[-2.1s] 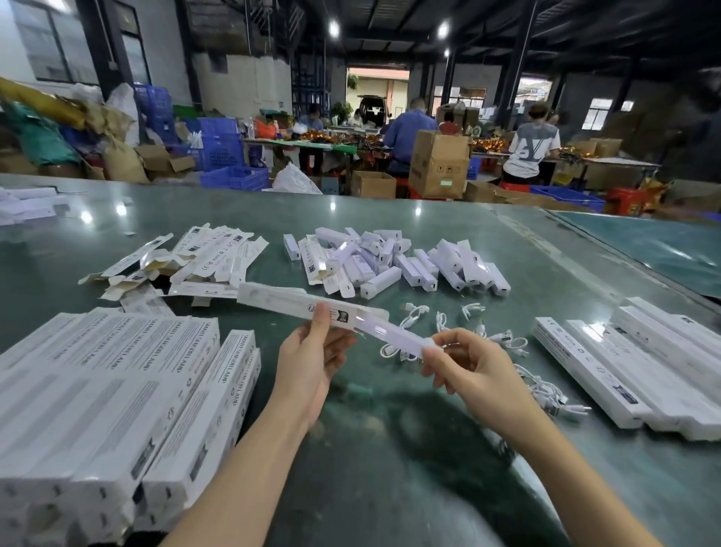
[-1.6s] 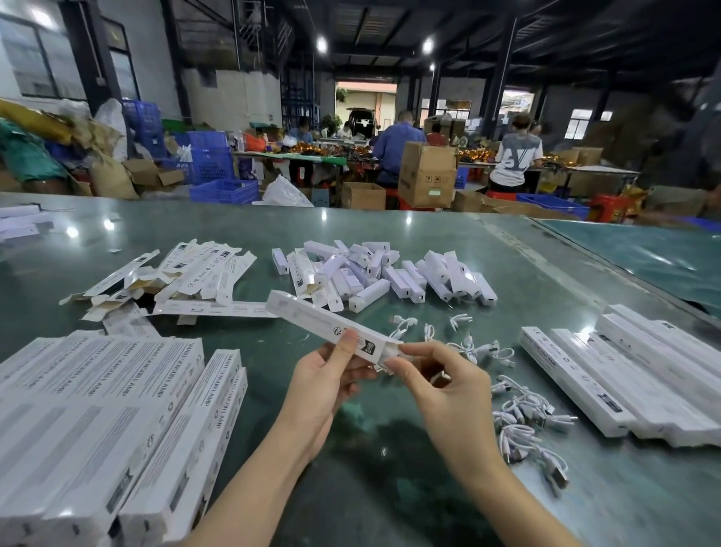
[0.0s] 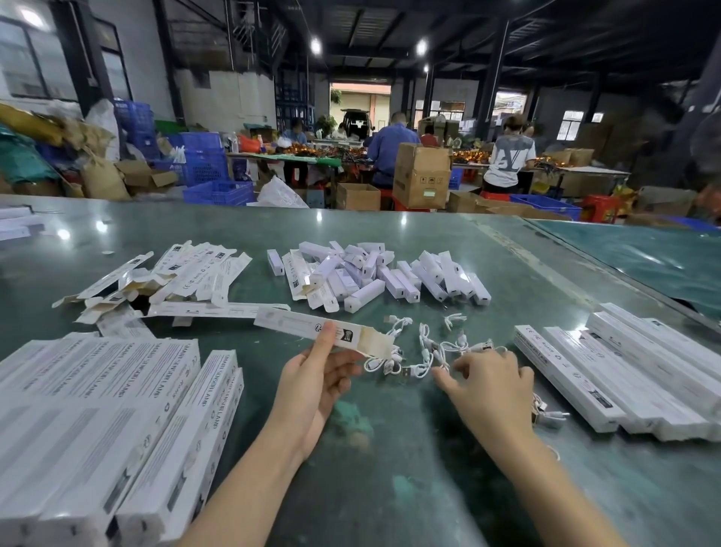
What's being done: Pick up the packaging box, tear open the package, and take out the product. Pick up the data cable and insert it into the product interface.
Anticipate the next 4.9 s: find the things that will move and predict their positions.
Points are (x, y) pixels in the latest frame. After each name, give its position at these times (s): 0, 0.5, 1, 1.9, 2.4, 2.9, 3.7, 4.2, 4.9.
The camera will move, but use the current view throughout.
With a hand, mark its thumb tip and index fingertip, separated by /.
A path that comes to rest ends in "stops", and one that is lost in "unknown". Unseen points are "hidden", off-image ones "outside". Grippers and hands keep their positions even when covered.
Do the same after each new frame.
long white packaging box: (319, 330) (314, 321) (314, 322) (321, 326) (314, 328) (334, 331) (327, 334) (333, 336) (336, 334)
coiled white data cable: hidden (452, 362) (428, 338) (378, 350) (384, 342) (397, 352) hidden hidden hidden
left hand: (337, 323)/(354, 339) (301, 311)/(330, 326) (305, 313)/(332, 326) (321, 316)/(346, 331) (334, 324)/(353, 329) (360, 336)/(377, 340) (347, 327)/(371, 335) (359, 334)/(382, 344) (358, 335)/(379, 346)
right hand: (434, 360)/(449, 374) (445, 361)/(431, 347) (402, 346)/(413, 339) (389, 352)/(389, 365) (396, 344)/(404, 371) (392, 355)/(382, 357) (382, 364)/(394, 331) (390, 354)/(392, 341) (385, 356)/(395, 340)

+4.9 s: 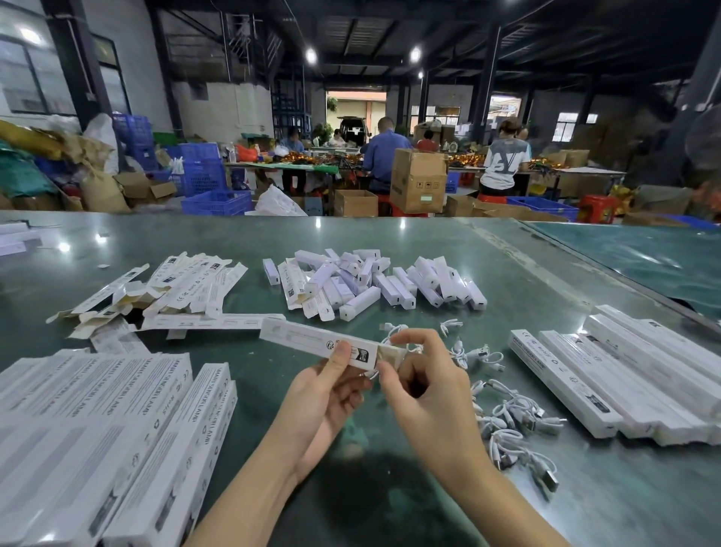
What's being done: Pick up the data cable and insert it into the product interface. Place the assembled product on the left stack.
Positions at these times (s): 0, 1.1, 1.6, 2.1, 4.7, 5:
long white packaging box: (328, 344) (324, 340) (327, 337) (329, 339) (170, 433) (170, 433)
long white packaging box: (210, 321) (210, 321) (210, 321) (210, 321) (221, 315) (300, 304)
left hand: (350, 344)/(372, 354) (348, 342)/(368, 347) (349, 345)/(368, 352) (368, 357)/(379, 352) (290, 353)/(300, 342) (283, 333)/(326, 328)
right hand: (377, 365)/(387, 348) (377, 357)/(381, 344) (381, 371)/(376, 362) (388, 368)/(381, 357) (285, 312)/(294, 299) (379, 332)/(362, 270)

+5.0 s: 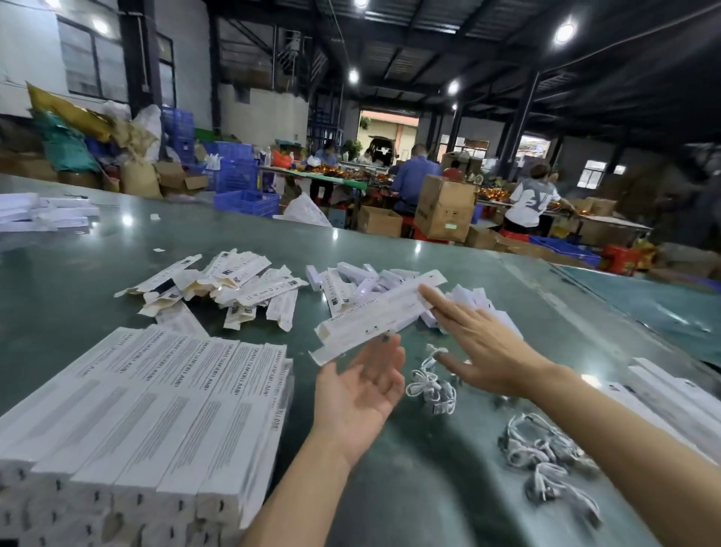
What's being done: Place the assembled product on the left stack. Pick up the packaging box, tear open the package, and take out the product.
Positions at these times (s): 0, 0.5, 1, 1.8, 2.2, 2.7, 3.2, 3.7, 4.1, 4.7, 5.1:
long white packaging box: (377, 316) (391, 352) (356, 340) (361, 339) (363, 336) (368, 334) (406, 334) (393, 357) (352, 346) (350, 346) (335, 341)
white stick lamp: hidden hidden hidden hidden hidden hidden (448, 306) (448, 306) (448, 306) (463, 324) (473, 362)
left hand: (347, 340)/(386, 341) (397, 341)/(432, 344) (377, 352)/(387, 344) (402, 359)/(398, 341) (402, 356)/(401, 340) (408, 357)/(408, 334) (393, 369)/(402, 335) (402, 347)/(410, 390) (366, 341)/(369, 367) (367, 343)/(369, 362) (359, 342)/(367, 354)
right hand: (431, 352)/(421, 292) (446, 373)/(434, 314) (400, 399)/(415, 379) (417, 382)/(428, 384) (426, 380)/(418, 374) (431, 386)/(419, 378) (426, 379)/(451, 333) (409, 387)/(422, 367) (441, 326)/(440, 324) (469, 329)/(468, 318) (500, 355)/(497, 362)

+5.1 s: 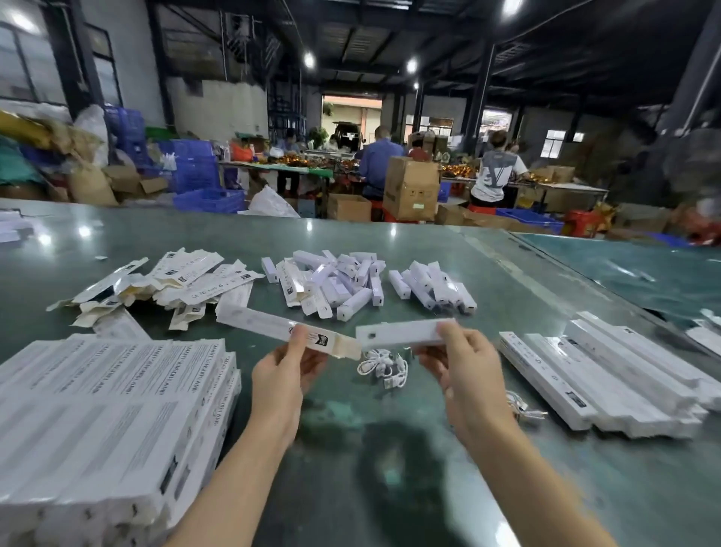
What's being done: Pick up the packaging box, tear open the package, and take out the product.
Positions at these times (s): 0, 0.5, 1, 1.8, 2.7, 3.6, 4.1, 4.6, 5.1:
long white packaging box: (287, 329) (294, 321) (291, 324) (328, 340) (311, 336) (329, 339) (317, 336) (325, 326) (328, 339)
white stick lamp: (406, 333) (399, 347) (392, 338) (408, 351) hidden hidden hidden hidden hidden
coiled white data cable: (397, 372) (397, 372) (397, 372) (397, 372) (397, 372) (397, 372) (397, 372) (397, 371) (369, 360)
left hand: (304, 328)/(315, 338) (317, 328)/(323, 331) (312, 326)/(323, 326) (358, 343)/(364, 342) (331, 331)/(345, 335) (348, 335)/(369, 349) (337, 331)/(349, 348) (313, 321)/(336, 340) (328, 326)/(355, 345)
right hand: (440, 323)/(437, 331) (427, 337)/(420, 346) (424, 328)/(425, 329) (411, 340)/(416, 350) (382, 361)/(370, 343) (389, 349)/(381, 357) (433, 324)/(424, 322) (396, 372)/(390, 368) (353, 366)/(373, 367)

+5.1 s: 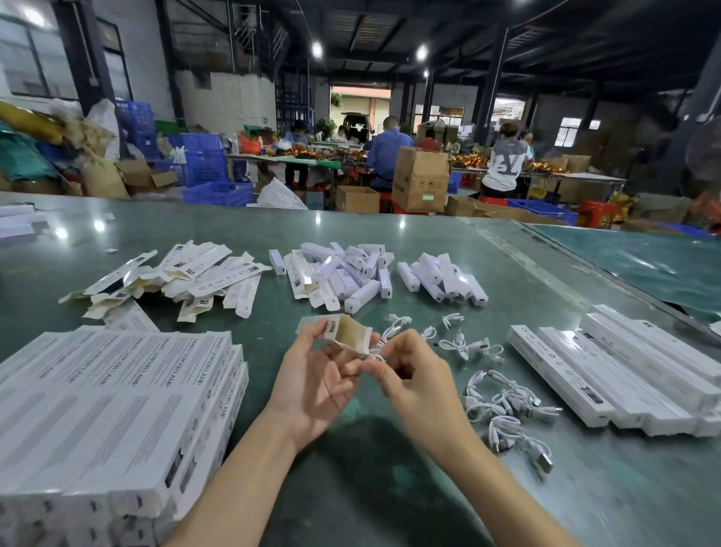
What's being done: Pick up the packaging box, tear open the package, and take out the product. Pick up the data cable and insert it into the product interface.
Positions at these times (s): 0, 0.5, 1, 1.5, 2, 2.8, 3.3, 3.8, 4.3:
long white packaging box: (336, 332) (316, 331) (318, 327) (305, 326) (319, 327) (337, 331) (339, 339) (332, 340) (332, 342)
coiled white data cable: (377, 353) (361, 364) (358, 362) (404, 327) (395, 345) (408, 348) hidden hidden hidden
left hand: (336, 318)/(363, 338) (313, 315)/(322, 344) (315, 314)/(333, 341) (319, 317)/(332, 326) (346, 325)/(350, 333) (369, 340)/(371, 339) (375, 348)/(382, 343) (368, 342)/(381, 337) (372, 345)/(386, 340)
right hand: (361, 359)/(382, 360) (374, 361)/(362, 372) (372, 377)/(378, 382) (423, 335)/(419, 326) (410, 344)/(413, 352) (397, 354)/(401, 361) (402, 351)/(401, 356) (413, 347)/(398, 337) (401, 354)/(397, 351)

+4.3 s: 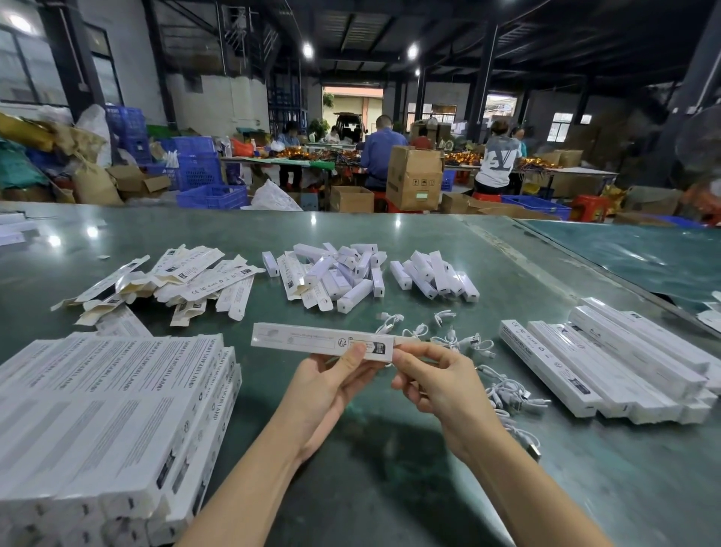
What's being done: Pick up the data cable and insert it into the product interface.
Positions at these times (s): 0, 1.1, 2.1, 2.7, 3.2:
right hand: (391, 351)/(387, 349) (392, 343)/(390, 329) (398, 341)/(389, 326) (396, 350)/(388, 335) (383, 353)/(376, 323)

